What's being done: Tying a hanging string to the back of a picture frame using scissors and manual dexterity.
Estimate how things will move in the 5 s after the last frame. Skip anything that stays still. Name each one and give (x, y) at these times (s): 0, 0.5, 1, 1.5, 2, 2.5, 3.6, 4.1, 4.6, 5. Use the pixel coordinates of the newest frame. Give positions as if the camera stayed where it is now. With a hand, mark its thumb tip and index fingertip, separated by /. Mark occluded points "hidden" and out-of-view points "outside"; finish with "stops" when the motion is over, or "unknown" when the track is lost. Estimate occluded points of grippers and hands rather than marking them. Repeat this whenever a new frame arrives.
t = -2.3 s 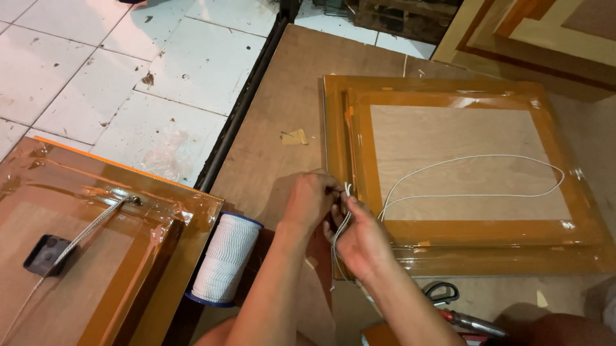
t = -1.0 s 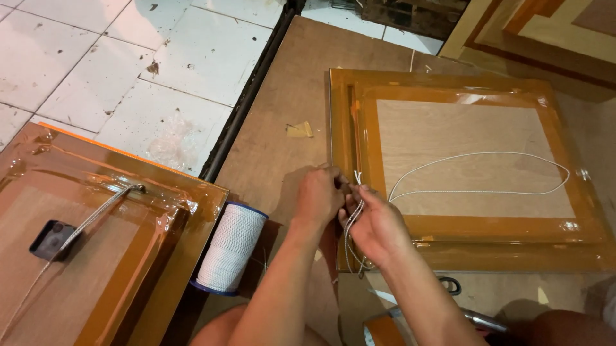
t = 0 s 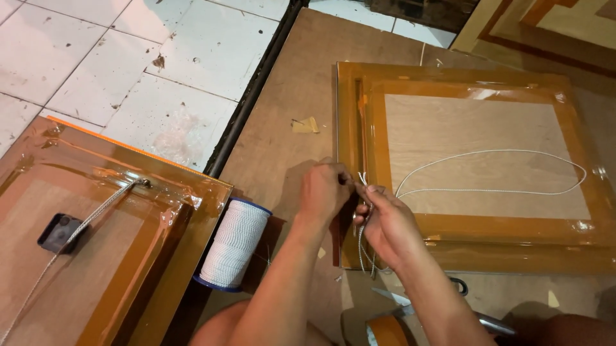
white hanging string: (399, 187) (404, 182) (404, 180) (404, 180) (405, 179) (409, 176) (407, 189) (404, 189) (407, 187) (414, 182)
right hand: (370, 187)/(372, 191) (371, 192)/(371, 193) (372, 192)/(370, 192) (372, 193)/(371, 193) (374, 193)/(372, 192) (387, 189)/(385, 186) (378, 186)/(375, 188) (367, 181)/(363, 183) (370, 177)/(365, 178) (363, 180)/(365, 183)

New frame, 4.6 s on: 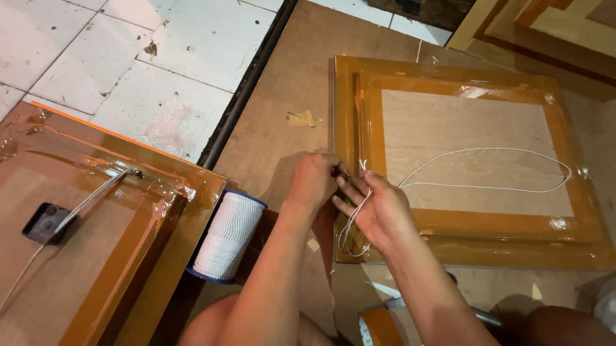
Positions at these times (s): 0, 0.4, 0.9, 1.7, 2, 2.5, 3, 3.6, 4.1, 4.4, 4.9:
white hanging string: (402, 183) (409, 178) (413, 173) (413, 173) (413, 173) (411, 173) (386, 194) (512, 236) (513, 244) (530, 272) (542, 308)
left hand: (331, 178)/(344, 176) (339, 177)/(344, 171) (344, 176)/(343, 173) (343, 177)/(342, 173) (339, 175)/(347, 163) (337, 170)/(341, 168) (323, 165)/(326, 163) (444, 200)/(454, 201) (513, 271)/(495, 249) (526, 293)/(495, 261) (536, 312)/(498, 261)
right hand: (366, 172)/(362, 173) (359, 175)/(361, 178) (355, 184)/(359, 181) (352, 182)/(356, 181) (353, 180)/(356, 180) (352, 181)/(355, 180) (426, 216)/(418, 213) (603, 242)/(551, 227) (595, 267)/(571, 250) outside/(566, 244) (548, 324)/(503, 257)

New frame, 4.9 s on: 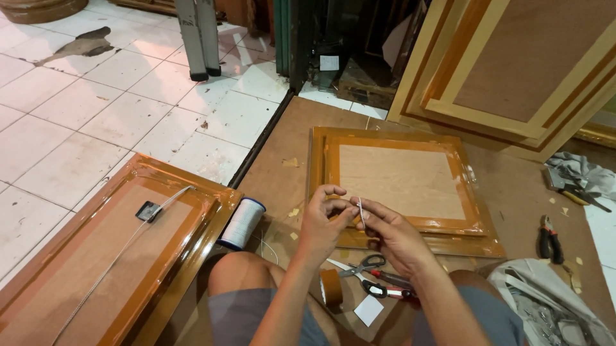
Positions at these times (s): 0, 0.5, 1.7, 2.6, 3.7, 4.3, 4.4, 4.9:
white hanging string: (362, 212) (358, 203) (376, 136) (366, 140) (409, 242) (401, 255) stops
left hand: (356, 211)/(343, 194) (356, 205)/(351, 193) (265, 136)/(270, 152) (252, 109)/(255, 118) (433, 218)/(435, 219) (452, 210)/(451, 211) stops
right hand: (360, 215)/(353, 198) (360, 204)/(360, 199) (512, 144)/(503, 139) (488, 171)/(487, 169) (533, 205)/(529, 204) (471, 225)/(465, 225) stops

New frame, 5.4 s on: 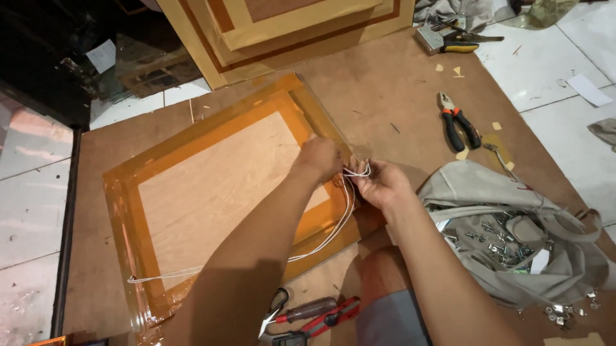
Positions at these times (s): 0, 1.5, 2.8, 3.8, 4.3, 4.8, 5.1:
white hanging string: (318, 249) (329, 240) stops
left hand: (339, 163)/(338, 163) (343, 165)/(345, 159) (345, 164)/(345, 152) stops
right hand: (368, 159)/(364, 160) (359, 167)/(360, 165) (346, 177)/(356, 167) (347, 172)/(357, 164) (352, 170)/(358, 165) (352, 171)/(358, 166) (349, 172)/(353, 168)

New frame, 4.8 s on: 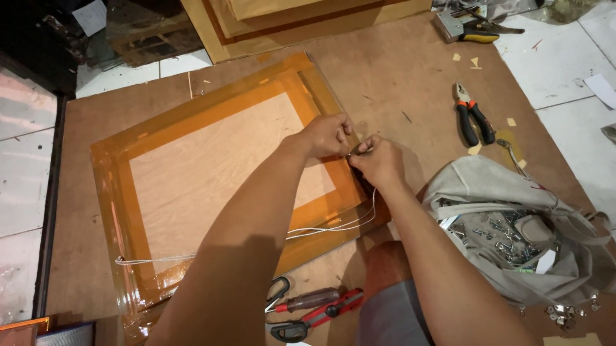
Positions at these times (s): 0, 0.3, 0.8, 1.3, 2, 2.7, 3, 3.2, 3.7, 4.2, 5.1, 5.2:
left hand: (346, 153)/(348, 136) (348, 155)/(349, 136) (348, 149)/(349, 133) (350, 154)/(350, 134) (348, 151)/(349, 135) (343, 151)/(351, 149) (347, 148)/(353, 148) (340, 150)/(348, 152) (346, 150)/(345, 149) (348, 158)/(350, 151) (361, 136)/(359, 132) (359, 135)/(358, 133)
right hand: (355, 157)/(361, 152) (352, 157)/(356, 154) (354, 160)/(357, 154) (353, 161)/(357, 153) (356, 158)/(355, 153) (349, 159)/(354, 155) (348, 158)/(358, 155) (347, 162)/(357, 156) (349, 160)/(356, 156) (356, 158)/(359, 150) (360, 142)/(363, 141) (364, 144)/(363, 146)

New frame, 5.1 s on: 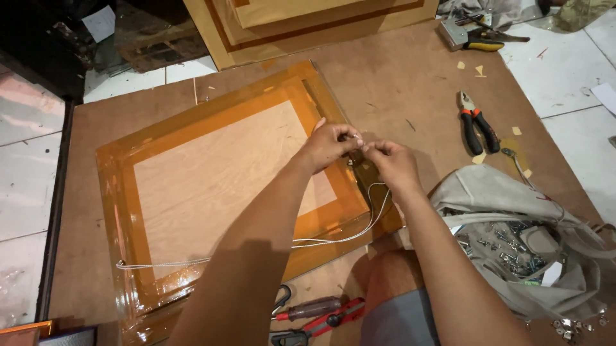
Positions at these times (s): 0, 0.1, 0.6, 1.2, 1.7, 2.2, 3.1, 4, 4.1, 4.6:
white hanging string: (327, 241) (327, 241) (330, 241) (331, 241) (330, 239) (330, 241) (327, 242) (329, 242) (329, 242) (334, 167)
left hand: (364, 143)/(362, 139) (362, 142)/(360, 141) (365, 146)/(364, 141) (360, 141)/(359, 142) (363, 142)/(363, 145) (357, 150)/(354, 149) (349, 152)/(344, 152) (360, 156)/(354, 154) (355, 158)/(353, 157) (358, 120)/(358, 116)
right hand: (362, 149)/(365, 148) (366, 152)/(365, 153) (369, 151)/(368, 156) (367, 151)/(367, 151) (366, 152)/(368, 149) (359, 171)/(362, 170) (356, 172)/(358, 171) (350, 167)/(362, 175) (348, 168)/(362, 175) (354, 145)/(357, 156)

